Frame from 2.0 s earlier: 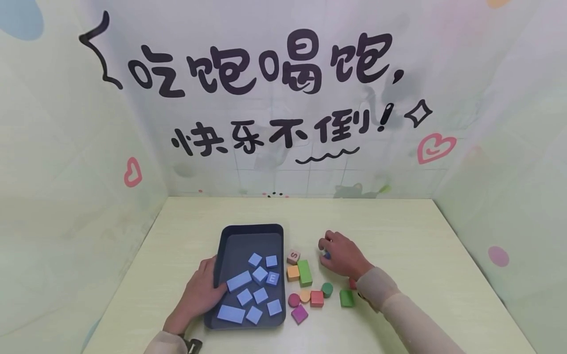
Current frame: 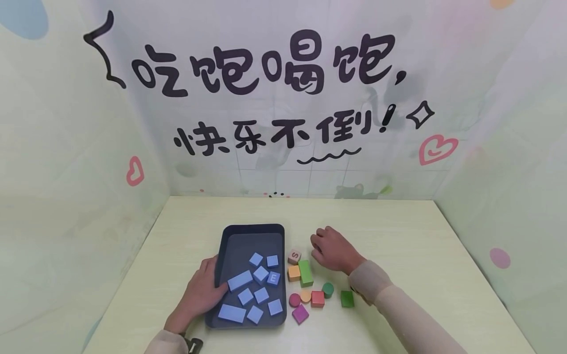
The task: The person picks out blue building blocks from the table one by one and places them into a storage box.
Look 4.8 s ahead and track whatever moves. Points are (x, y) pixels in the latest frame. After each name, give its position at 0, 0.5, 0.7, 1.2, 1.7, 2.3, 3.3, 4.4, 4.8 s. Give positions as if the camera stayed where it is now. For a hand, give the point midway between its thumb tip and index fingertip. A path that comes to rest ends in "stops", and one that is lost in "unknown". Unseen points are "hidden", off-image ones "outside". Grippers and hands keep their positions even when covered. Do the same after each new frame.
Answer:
right hand: (308, 249) (289, 243) (278, 242) (254, 245) (233, 250) (225, 259) (229, 256) (306, 241) (318, 243)

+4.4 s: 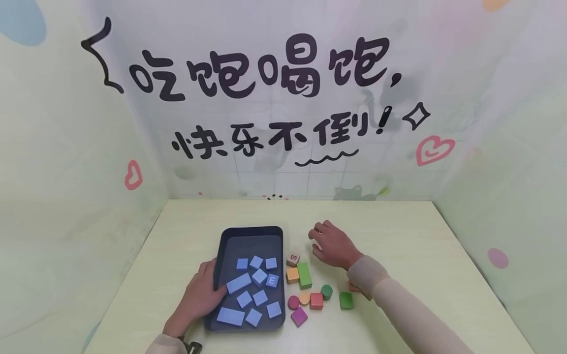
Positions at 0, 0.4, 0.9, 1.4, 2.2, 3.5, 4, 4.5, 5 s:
plain blue square block: (329, 244) (329, 244) (329, 246) (330, 245) (313, 241) (265, 253) stops
right hand: (304, 242) (317, 245) (318, 246) (318, 246) (299, 242) (254, 252) (255, 251) (273, 240) (319, 244)

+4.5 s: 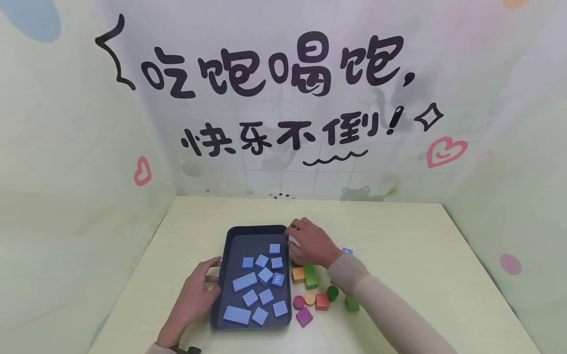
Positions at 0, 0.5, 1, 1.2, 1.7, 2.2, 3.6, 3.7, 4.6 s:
blue square block with white marking: (347, 252) (347, 254) (347, 256) (347, 256) (345, 255) (332, 248) (258, 252) (258, 253) hidden
right hand: (280, 240) (326, 245) (333, 257) (333, 257) (334, 258) (321, 251) (249, 252) stops

